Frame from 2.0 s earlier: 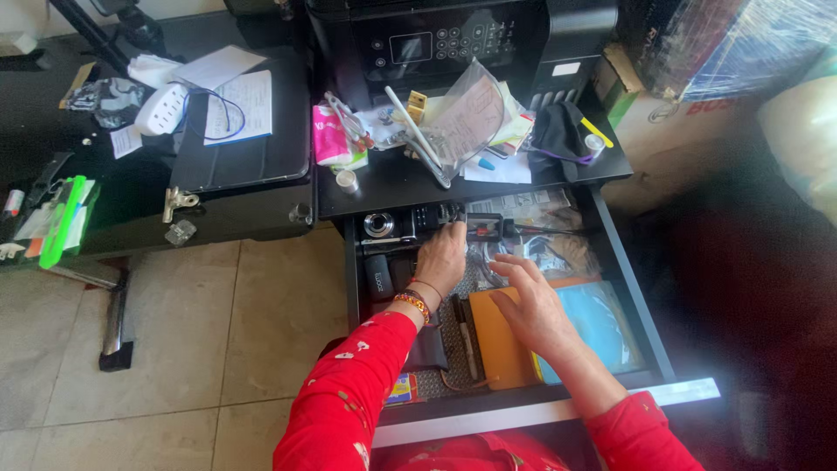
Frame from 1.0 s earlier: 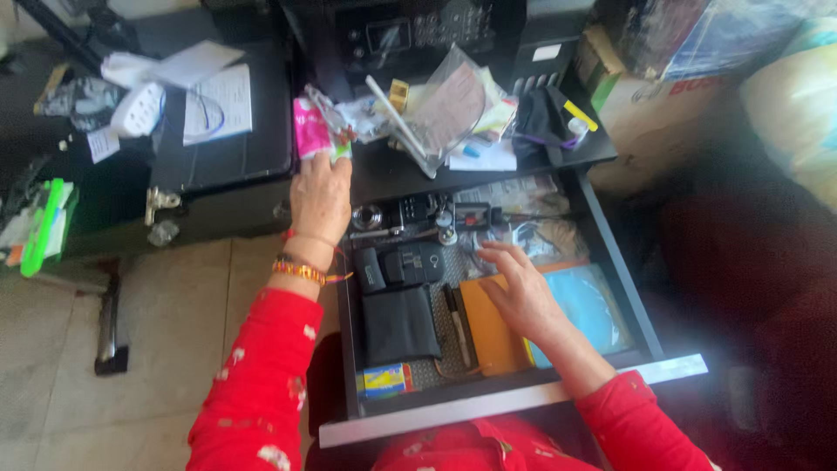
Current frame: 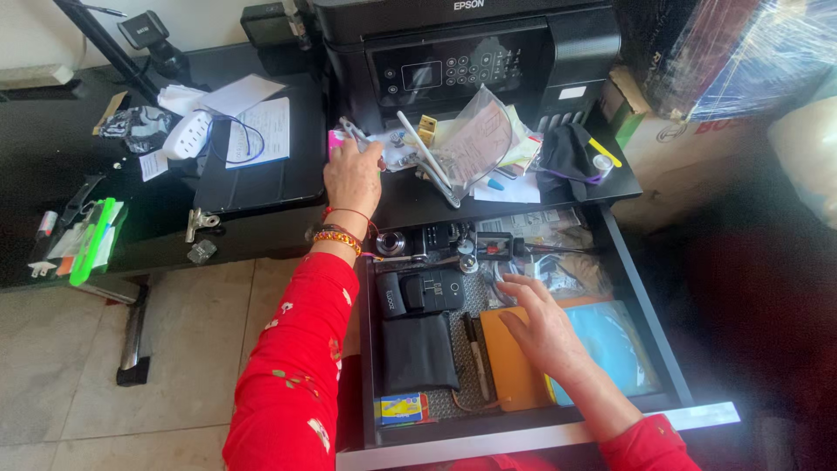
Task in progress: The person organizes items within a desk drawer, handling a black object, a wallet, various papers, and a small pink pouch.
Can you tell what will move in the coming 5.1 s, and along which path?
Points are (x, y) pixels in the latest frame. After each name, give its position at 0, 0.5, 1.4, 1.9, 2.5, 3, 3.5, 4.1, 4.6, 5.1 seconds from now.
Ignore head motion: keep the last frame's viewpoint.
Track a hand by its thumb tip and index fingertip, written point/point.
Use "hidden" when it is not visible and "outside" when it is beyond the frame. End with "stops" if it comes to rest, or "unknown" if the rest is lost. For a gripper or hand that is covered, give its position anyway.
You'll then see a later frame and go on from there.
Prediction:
white stylus pen: (422, 148) (422, 148) (422, 148) (422, 148) (422, 148) (422, 148) (422, 148) (431, 190) (417, 188) (418, 187)
slim clear plastic case: (441, 184) (439, 192) (494, 268) (500, 304) (530, 230) hidden hidden hidden hidden (507, 221)
clear plastic sleeve with printed paper: (476, 140) (476, 140) (476, 140) (476, 140) (476, 140) (476, 140) (476, 140) (476, 179) (548, 244) (540, 268)
left hand: (379, 161)/(383, 150) (430, 176)/(437, 172) (473, 277)/(480, 272) (489, 308)/(489, 305) (463, 294)/(461, 288) (460, 296)/(458, 291) (456, 290)/(456, 268) (449, 263)/(438, 231) (439, 262)/(429, 228) (438, 258)/(429, 226)
right hand: (505, 317)/(502, 285) (507, 315)/(501, 284) (504, 314)/(513, 278) (512, 311)/(506, 295) (538, 237)/(536, 227) (526, 227)/(515, 218) (512, 229)/(510, 222) (501, 216)/(501, 183) (578, 226)/(571, 215) (538, 254)/(523, 258)

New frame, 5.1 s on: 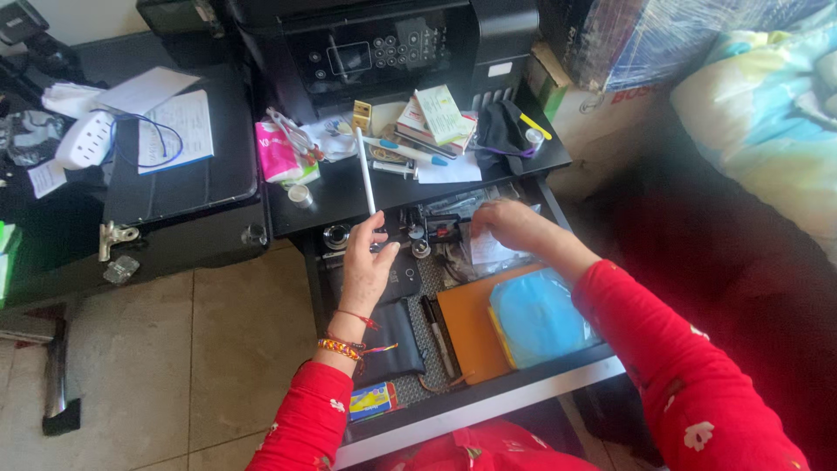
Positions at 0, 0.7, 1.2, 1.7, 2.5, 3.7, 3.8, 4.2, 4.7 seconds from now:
white stylus pen: (366, 174) (365, 171) (370, 173) (372, 190) (506, 226) stops
white and blue toothbrush: (403, 150) (403, 150) (403, 150) (403, 150) (403, 150) (412, 134) (405, 129) (390, 148) (386, 154)
left hand: (394, 245)/(381, 213) (404, 241)/(385, 207) (408, 242)/(389, 210) (388, 222)/(384, 217) (449, 250)/(446, 249) (386, 130)/(390, 124) (382, 122)/(382, 120) (394, 146)/(397, 143) (389, 176)/(394, 177)
right hand: (490, 230)/(476, 236) (498, 267)/(472, 245) (499, 270)/(480, 246) (458, 278)/(450, 255) (505, 223)/(491, 224) stops

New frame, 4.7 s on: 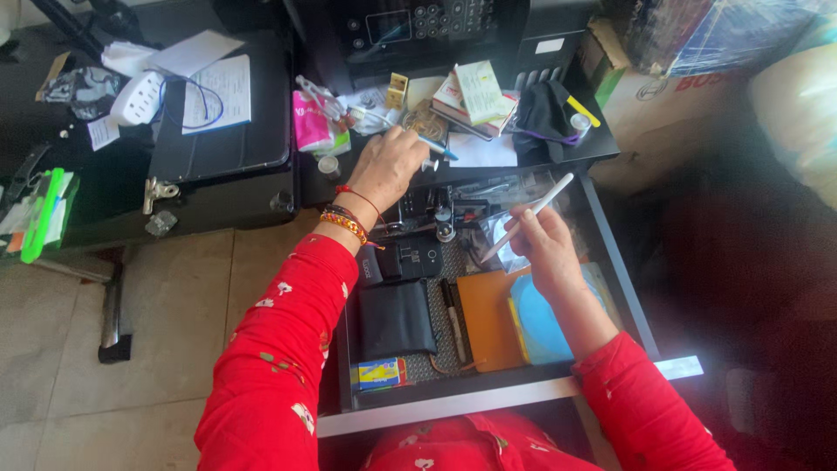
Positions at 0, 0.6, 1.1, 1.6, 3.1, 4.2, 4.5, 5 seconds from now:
white stylus pen: (527, 217) (554, 206) (555, 208) (555, 209) (447, 299) (448, 327) (452, 341) (449, 327)
small plastic syringe: (418, 164) (442, 217) hidden hidden hidden hidden hidden hidden
left hand: (414, 159)/(418, 160) (435, 220)/(438, 218) (485, 203)/(489, 201) (490, 212)/(489, 185) (398, 294)/(398, 283) (403, 303)/(402, 294) stops
right hand: (526, 213)/(514, 212) (555, 204)/(541, 198) (553, 208)/(539, 203) (551, 207)/(536, 205) (446, 289)/(450, 257) (452, 295)/(447, 283) (443, 324)/(439, 308) (461, 272)/(459, 262)

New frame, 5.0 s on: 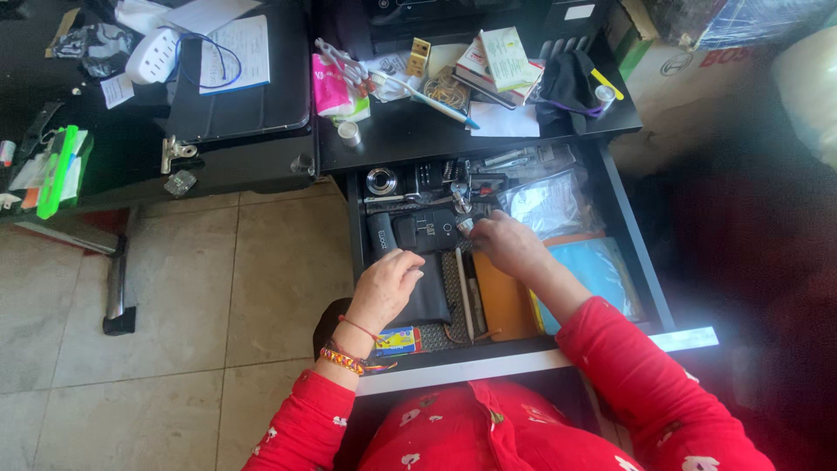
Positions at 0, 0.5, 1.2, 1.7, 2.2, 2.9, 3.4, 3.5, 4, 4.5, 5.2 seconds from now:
stack of cards and paper slips: (504, 62) (504, 62) (504, 62) (510, 67) (508, 82) (515, 79) (513, 81) (511, 78) (476, 208) (457, 255) (432, 240)
left hand: (418, 271)/(418, 263) (417, 272)/(417, 266) (429, 251)/(418, 247) (494, 82)/(519, 47) (513, 75)/(533, 63) (490, 98)/(535, 59) (492, 92)/(528, 64) (490, 90)/(525, 63) (462, 219)/(491, 176) (439, 265)/(463, 206) (425, 239)/(426, 223)
right hand: (475, 243)/(472, 234) (463, 309)/(462, 301) (472, 247)/(477, 241) (482, 230)/(484, 223) (479, 239)/(481, 233) (478, 240)/(480, 236) (480, 241)/(480, 236) (480, 241)/(481, 236) (510, 195)/(488, 193) (458, 250)/(448, 232) (454, 256)/(442, 226)

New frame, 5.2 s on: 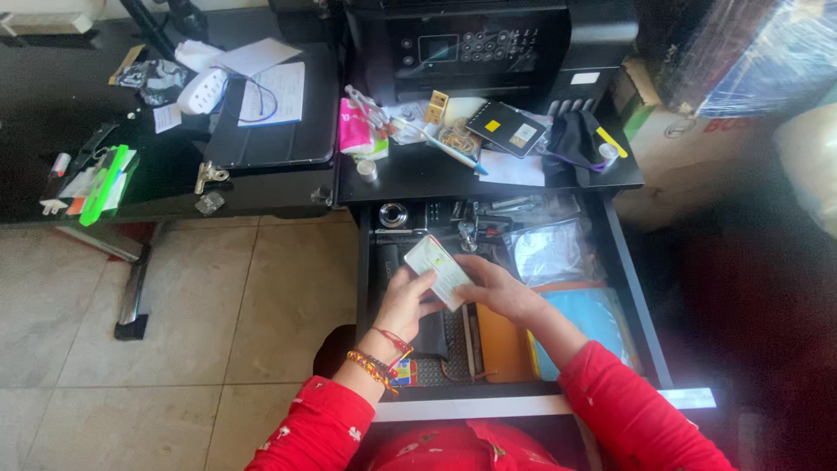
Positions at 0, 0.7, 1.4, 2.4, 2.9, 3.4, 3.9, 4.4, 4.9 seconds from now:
stack of cards and paper slips: (439, 272) (498, 248) (501, 326) (530, 349) (517, 343) stops
small black spiral notepad: (506, 127) (506, 127) (506, 127) (506, 127) (506, 127) (510, 128) (529, 123) (433, 275) (557, 270)
left hand: (432, 271)/(435, 256) (413, 262)/(407, 248) (477, 319)/(477, 292) (493, 349)/(493, 341) (469, 306)/(468, 279) (440, 279)/(437, 256) (443, 276)/(440, 254) (411, 255)/(425, 251) (440, 277)/(447, 271)
right hand: (459, 290)/(451, 260) (510, 259)/(509, 239) (504, 337)/(510, 292) (519, 365)/(491, 308) (513, 305)/(502, 257) (519, 164)/(523, 128) (558, 147)/(555, 129) (465, 290)/(459, 266) (574, 273)/(577, 249)

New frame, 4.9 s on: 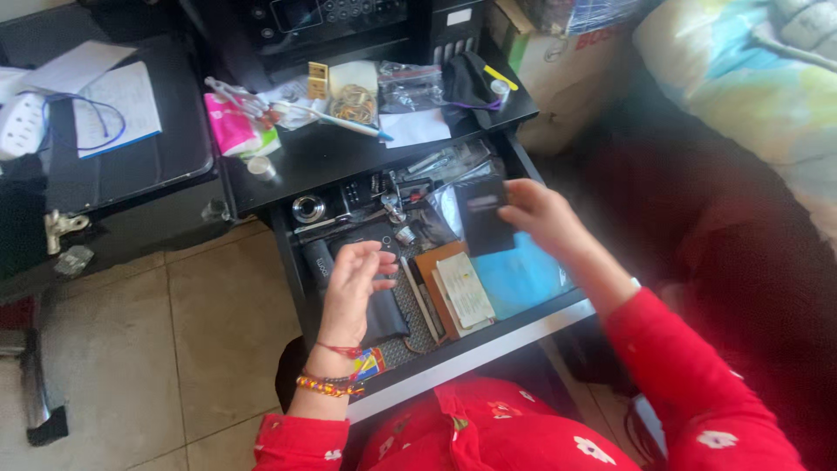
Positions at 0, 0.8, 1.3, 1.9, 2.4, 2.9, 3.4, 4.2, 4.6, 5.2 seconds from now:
small black spiral notepad: (485, 215) (506, 276) (509, 279) stops
clear zip bag with dark items: (411, 86) (411, 86) (411, 86) (411, 86) (411, 86) (413, 86) (413, 92) (451, 95) (474, 181) (490, 155)
left hand: (374, 257)/(380, 248) (444, 300)/(444, 277) (453, 314)/(452, 288) (359, 251)/(362, 253) (382, 268)/(380, 271) (385, 275)/(380, 275) (384, 275)/(380, 276) (381, 273)/(378, 275) (383, 274)/(380, 275) (388, 274)/(385, 276)
right hand: (502, 212)/(499, 188) (523, 282)/(501, 231) (485, 305)/(459, 275) (516, 229)/(516, 213) (453, 118)/(447, 101) (425, 102)/(431, 62) (427, 94)/(439, 84) (475, 81)/(478, 73) (497, 176)/(498, 168) (512, 150)/(508, 144)

